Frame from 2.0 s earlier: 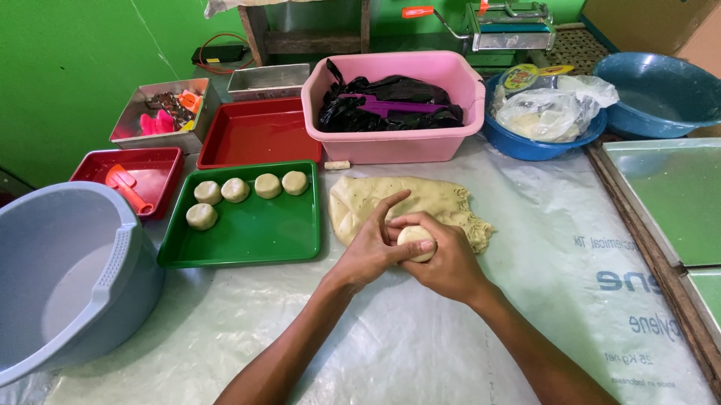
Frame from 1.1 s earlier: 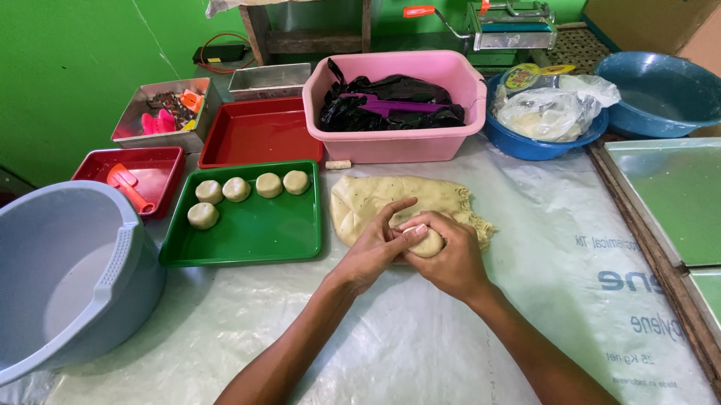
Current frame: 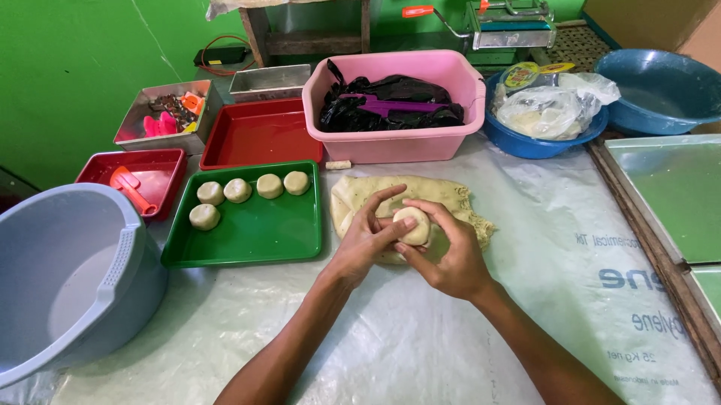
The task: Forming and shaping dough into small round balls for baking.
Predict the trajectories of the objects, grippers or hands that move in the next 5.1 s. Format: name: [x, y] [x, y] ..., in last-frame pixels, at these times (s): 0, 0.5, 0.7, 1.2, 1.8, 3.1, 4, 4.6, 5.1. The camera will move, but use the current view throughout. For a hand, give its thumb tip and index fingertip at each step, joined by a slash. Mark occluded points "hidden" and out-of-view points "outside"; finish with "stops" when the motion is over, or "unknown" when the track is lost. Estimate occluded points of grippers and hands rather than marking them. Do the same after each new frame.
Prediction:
smooth round dough ball: [411, 226] [398, 228] [398, 232] [398, 238] [400, 237] [406, 234] [419, 242] [418, 245] [417, 250]
left hand: [412, 227]/[401, 189] [419, 229]/[412, 200] [422, 250]/[410, 202] [417, 254]/[409, 202] [419, 252]/[406, 199] [391, 205]/[388, 189] [432, 254]/[414, 193] [424, 239]/[413, 193] [422, 235]/[408, 190]
right hand: [400, 248]/[408, 204] [402, 243]/[402, 216] [415, 246]/[399, 221] [407, 250]/[389, 230] [418, 255]/[391, 223] [396, 246]/[403, 215] [400, 252]/[401, 223] [394, 255]/[398, 207] [393, 259]/[397, 217]

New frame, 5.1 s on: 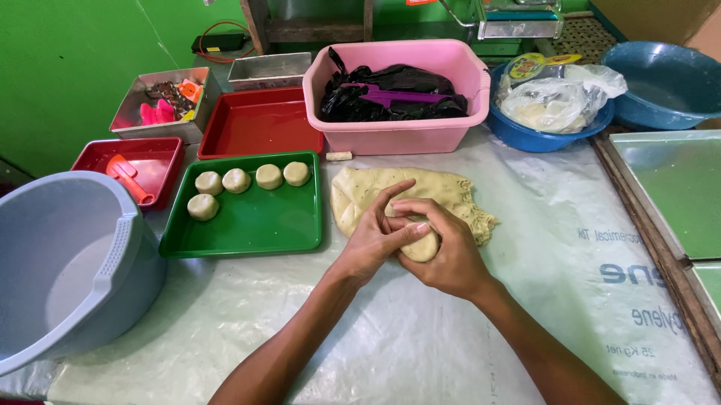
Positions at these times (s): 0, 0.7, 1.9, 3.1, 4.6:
smooth round dough ball: [419, 243] [423, 235] [408, 220] [418, 215] [411, 212]
left hand: [424, 228]/[410, 182] [435, 250]/[419, 184] [396, 196]/[410, 196] [420, 219]/[397, 182] [415, 205]/[405, 175]
right hand: [395, 252]/[399, 210] [404, 243]/[407, 223] [401, 236]/[401, 202] [391, 223]/[396, 207] [393, 217]/[397, 200]

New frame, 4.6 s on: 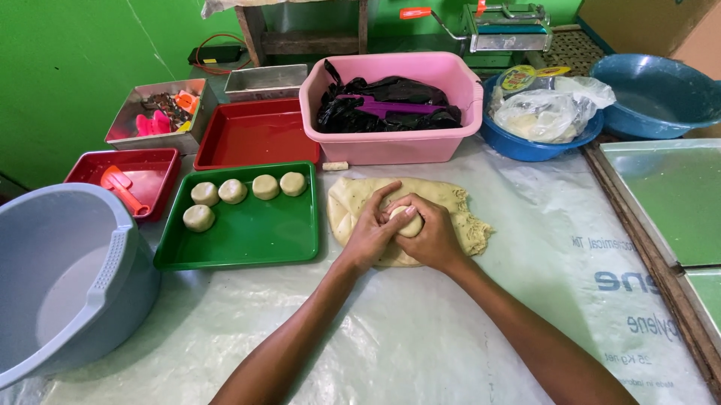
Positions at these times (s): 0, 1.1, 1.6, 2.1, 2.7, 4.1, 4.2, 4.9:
smooth round dough ball: [406, 220] [404, 222] [406, 223] [406, 224] [404, 226] [407, 229] [408, 229] [431, 199]
left hand: [409, 214]/[400, 184] [410, 213]/[404, 186] [417, 230]/[409, 188] [412, 218]/[410, 190] [409, 215]/[406, 187] [412, 219]/[405, 187] [414, 223]/[407, 188] [431, 192]/[413, 162]
right hand: [388, 225]/[392, 208] [387, 230]/[390, 208] [392, 233]/[396, 215] [388, 233]/[392, 215] [388, 236]/[392, 215] [388, 235]/[390, 218] [390, 233]/[395, 218] [428, 201]/[438, 170]

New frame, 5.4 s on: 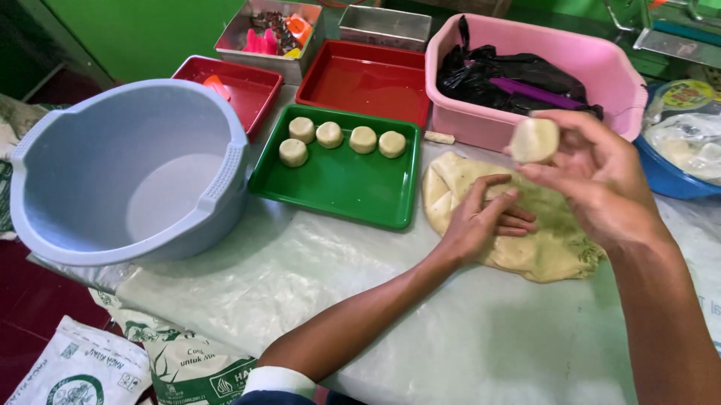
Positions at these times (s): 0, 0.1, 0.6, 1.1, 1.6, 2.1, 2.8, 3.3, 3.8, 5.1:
smooth round dough ball: [534, 141] [491, 138] [357, 153] [358, 155] [270, 238] stops
left hand: [508, 189]/[510, 177] [518, 194]/[515, 183] [550, 215]/[536, 189] [557, 222]/[543, 196] [560, 227]/[547, 198] [509, 234]/[502, 200] [495, 297]/[500, 277] [496, 301]/[505, 282] stops
right hand: [536, 161]/[540, 113] [490, 164]/[493, 113] [351, 168]/[360, 144] [353, 173]/[363, 145] [366, 174]/[366, 149] [561, 189]/[567, 174] [501, 228]/[519, 247] [501, 239]/[524, 255] [498, 240]/[520, 253] [576, 212]/[558, 237]

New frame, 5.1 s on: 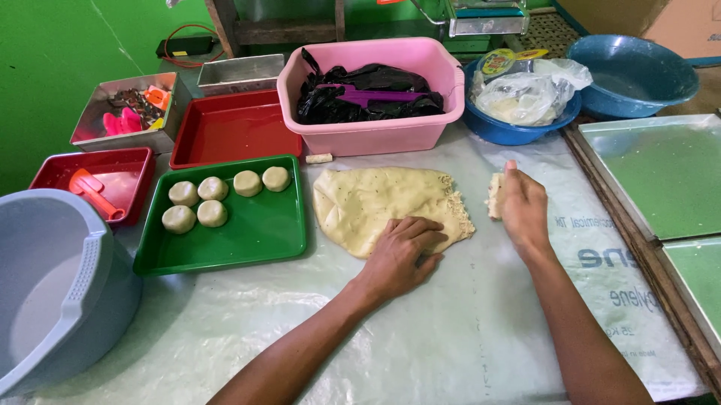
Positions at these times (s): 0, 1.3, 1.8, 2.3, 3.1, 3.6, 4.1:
rough lump of dough: [497, 196] [377, 217] [381, 219] [382, 218] [376, 213] stops
left hand: [437, 258]/[442, 237] [400, 202]/[399, 226] [405, 207]/[404, 222] [406, 207]/[404, 219] [399, 203]/[400, 220] [407, 212]/[399, 206] [394, 206]/[403, 201]
right hand: [508, 163]/[495, 189] [441, 198]/[456, 206] [443, 202]/[452, 203] [455, 198]/[459, 199] [464, 199]/[472, 186] [424, 219]/[416, 195] [408, 225]/[412, 203]

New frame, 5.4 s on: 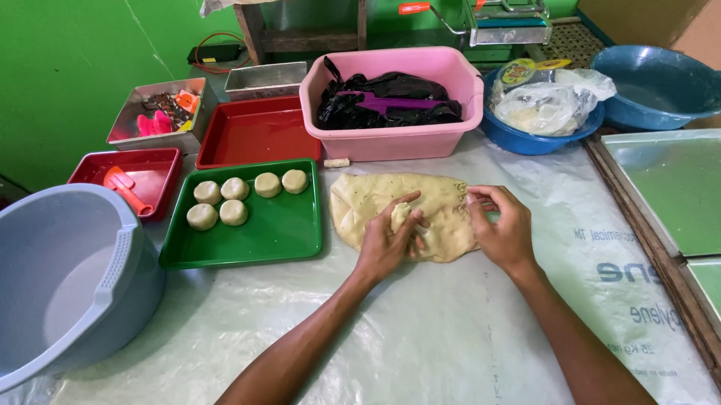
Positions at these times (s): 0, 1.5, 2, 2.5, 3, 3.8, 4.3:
left hand: [421, 215]/[419, 194] [415, 210]/[418, 214] [422, 220]/[422, 209] [416, 214]/[431, 209] [417, 221]/[418, 196] [384, 198]/[406, 220] [396, 201]/[397, 239]
right hand: [471, 198]/[471, 188] [486, 197]/[487, 193] [422, 238]/[426, 225] [446, 225]/[439, 212] [446, 221]/[443, 208] [439, 225]/[437, 210] [440, 225]/[435, 213]

